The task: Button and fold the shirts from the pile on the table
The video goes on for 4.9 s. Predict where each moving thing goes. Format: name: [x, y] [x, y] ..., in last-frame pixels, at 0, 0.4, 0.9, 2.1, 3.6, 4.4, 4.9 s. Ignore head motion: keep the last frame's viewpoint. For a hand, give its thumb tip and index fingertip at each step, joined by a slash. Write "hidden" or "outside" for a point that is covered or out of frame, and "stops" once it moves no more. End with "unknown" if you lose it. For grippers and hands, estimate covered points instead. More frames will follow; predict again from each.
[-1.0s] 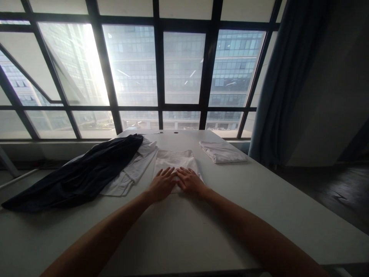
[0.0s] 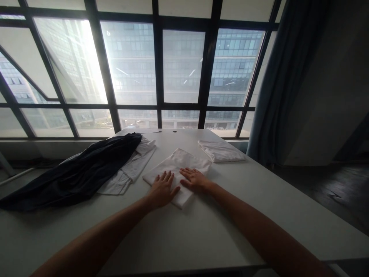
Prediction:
folded white shirt: [177, 174] [177, 175] [182, 179] [185, 185] [183, 182] [191, 175] [203, 134]
left hand: [181, 187]/[175, 174] [179, 186]/[176, 174] [174, 184]/[176, 177] [175, 183]/[172, 173] [174, 187]/[172, 176] [185, 199]/[190, 189] [171, 174]/[173, 169]
right hand: [181, 179]/[180, 170] [194, 168]/[195, 163] [179, 176]/[180, 168] [198, 165]/[200, 158] [194, 172]/[200, 175] [203, 163]/[202, 159] [205, 121]/[207, 119]

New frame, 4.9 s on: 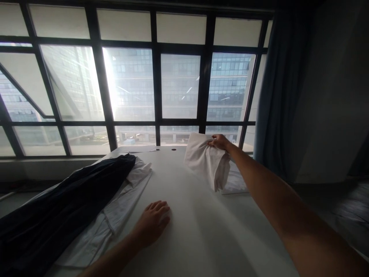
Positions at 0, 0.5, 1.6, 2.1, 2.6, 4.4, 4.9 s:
folded white shirt: [206, 160] hidden [238, 172] [248, 181] stops
navy short-sleeved shirt: [61, 214] [61, 214] [61, 214] [54, 208] [61, 206] [177, 244] [176, 247]
left hand: [168, 219]/[171, 209] [167, 219]/[171, 209] [167, 219]/[170, 209] [120, 192]/[115, 191] [122, 181]/[119, 188] [122, 188]/[121, 190] [136, 181]/[136, 180]

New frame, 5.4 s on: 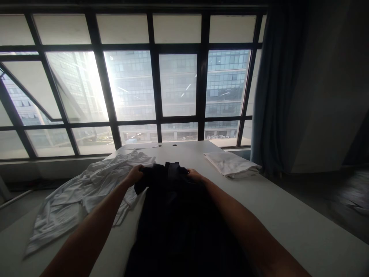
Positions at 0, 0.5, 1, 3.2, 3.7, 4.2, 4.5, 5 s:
navy short-sleeved shirt: [176, 218] [177, 208] [182, 219] [178, 201] [177, 195] [176, 193] [175, 194] [178, 192]
left hand: [147, 172]/[147, 170] [122, 166]/[126, 161] [155, 178]/[155, 171] unknown
right hand: [184, 175]/[182, 173] [214, 159]/[211, 155] [205, 182]/[206, 181] [213, 175]/[213, 173] [209, 163]/[208, 160] [175, 168]/[179, 169] [179, 168]/[179, 169] [180, 165]/[180, 167]

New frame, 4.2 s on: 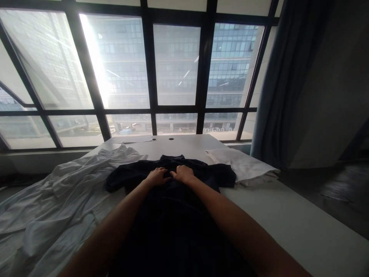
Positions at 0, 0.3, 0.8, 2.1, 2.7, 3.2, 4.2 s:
navy short-sleeved shirt: [173, 214] [172, 215] [175, 213] [171, 213] [172, 209] [178, 231] [181, 251]
left hand: [171, 178]/[169, 171] [171, 176]/[170, 172] [170, 169]/[170, 170] [156, 168]/[152, 165] [150, 167]/[148, 163] [162, 209]/[164, 196] [122, 255]/[123, 256]
right hand: [172, 173]/[176, 172] [176, 172]/[177, 172] [178, 169]/[178, 171] [175, 170]/[176, 165] [193, 163]/[195, 159] [200, 204]/[199, 203] outside

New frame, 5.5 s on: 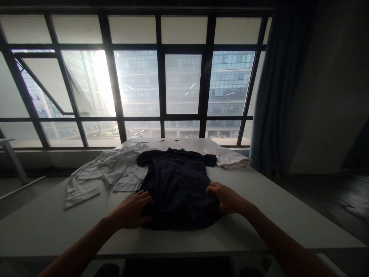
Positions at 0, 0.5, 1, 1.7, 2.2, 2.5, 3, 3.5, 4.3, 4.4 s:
left hand: [150, 217]/[151, 208] [133, 196]/[142, 187] [132, 206]/[137, 199] [129, 206]/[132, 208] [136, 211]/[140, 208] [132, 212]/[139, 209] [178, 226]/[179, 212] [186, 209]/[181, 212] [145, 207]/[149, 197] [144, 208]/[149, 200]
right hand: [213, 207]/[208, 197] [228, 205]/[219, 197] [228, 205]/[222, 200] [235, 210]/[223, 200] [226, 214]/[215, 209] [226, 211]/[217, 203] [200, 216]/[199, 210] [198, 196]/[200, 200] [205, 202]/[204, 191] [204, 196]/[205, 194]

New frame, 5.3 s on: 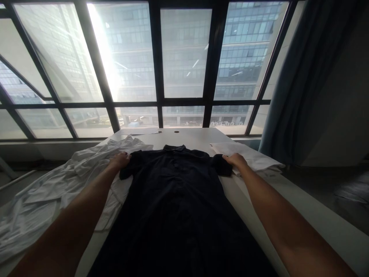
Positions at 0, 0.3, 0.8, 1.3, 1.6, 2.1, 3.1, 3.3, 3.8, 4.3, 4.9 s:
navy short-sleeved shirt: [176, 204] [176, 198] [176, 194] [176, 190] [176, 192] [175, 193] [176, 196] stops
left hand: [131, 156]/[128, 156] [131, 159]/[129, 160] [129, 157]/[124, 156] [168, 159]/[165, 154] [169, 159]/[168, 154] [172, 157]/[172, 154] stops

